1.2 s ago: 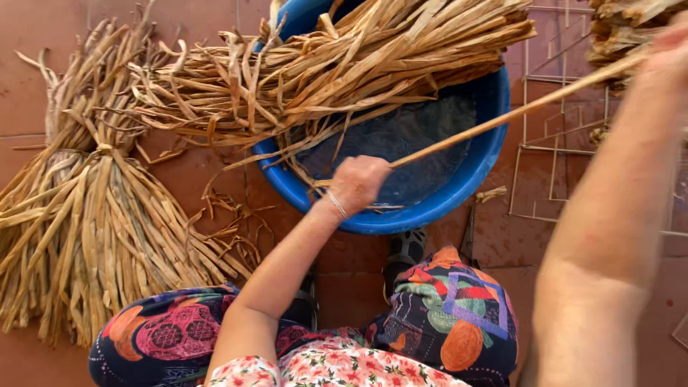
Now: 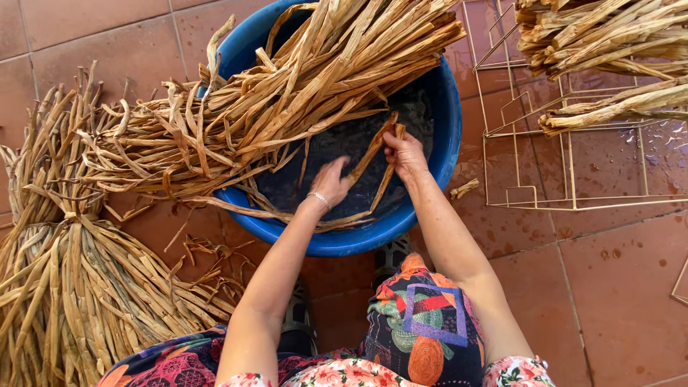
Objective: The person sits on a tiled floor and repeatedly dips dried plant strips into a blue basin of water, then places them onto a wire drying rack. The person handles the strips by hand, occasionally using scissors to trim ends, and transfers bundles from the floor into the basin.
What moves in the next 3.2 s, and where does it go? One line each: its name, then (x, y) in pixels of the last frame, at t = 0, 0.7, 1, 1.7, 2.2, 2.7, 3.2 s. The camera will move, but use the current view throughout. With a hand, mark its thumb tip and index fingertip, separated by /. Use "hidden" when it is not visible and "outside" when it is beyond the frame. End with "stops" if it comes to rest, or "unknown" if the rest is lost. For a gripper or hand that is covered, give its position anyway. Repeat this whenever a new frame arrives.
dried plant strip: (371, 153) (385, 153) (366, 161) (354, 162) (353, 157) (360, 167) (365, 170)
left hand: (348, 175)/(347, 157) (360, 168)/(359, 166) (337, 169)/(336, 164) (333, 160)/(333, 157) (336, 153)/(337, 157) (343, 169)/(344, 166) (361, 176)/(362, 165)
right hand: (381, 128)/(384, 127) (405, 129)/(408, 130) (395, 146)/(393, 132) (374, 169)/(371, 172) (365, 170)/(360, 158) (373, 168)/(372, 166) (369, 173)/(368, 166)

